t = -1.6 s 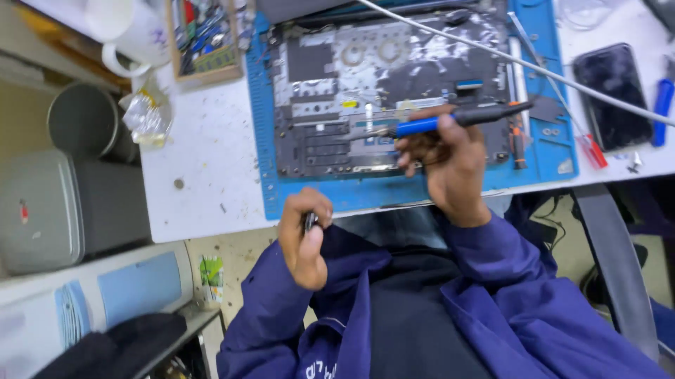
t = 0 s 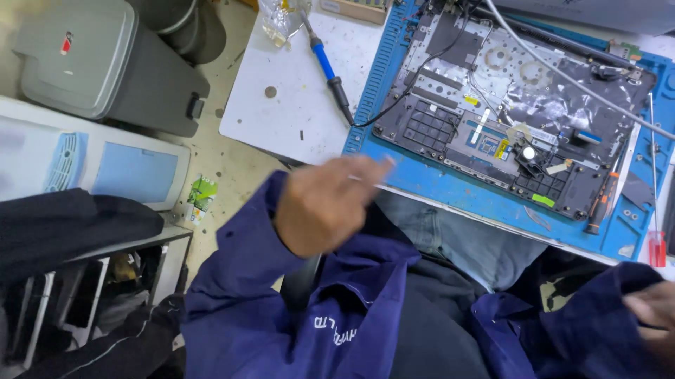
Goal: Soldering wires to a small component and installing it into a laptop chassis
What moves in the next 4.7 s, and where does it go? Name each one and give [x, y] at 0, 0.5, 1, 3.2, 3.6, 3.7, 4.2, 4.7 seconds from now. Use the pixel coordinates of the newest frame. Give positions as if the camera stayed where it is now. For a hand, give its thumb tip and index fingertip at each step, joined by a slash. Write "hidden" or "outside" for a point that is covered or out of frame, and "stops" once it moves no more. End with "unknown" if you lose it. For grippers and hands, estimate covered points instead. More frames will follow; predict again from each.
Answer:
left hand: [340, 176]/[394, 163] [459, 240]/[454, 235] [463, 248]/[457, 236] [455, 244]/[453, 235] [456, 246]/[451, 236] [456, 247]/[450, 236] [442, 241]/[484, 215] [463, 245]/[478, 227]

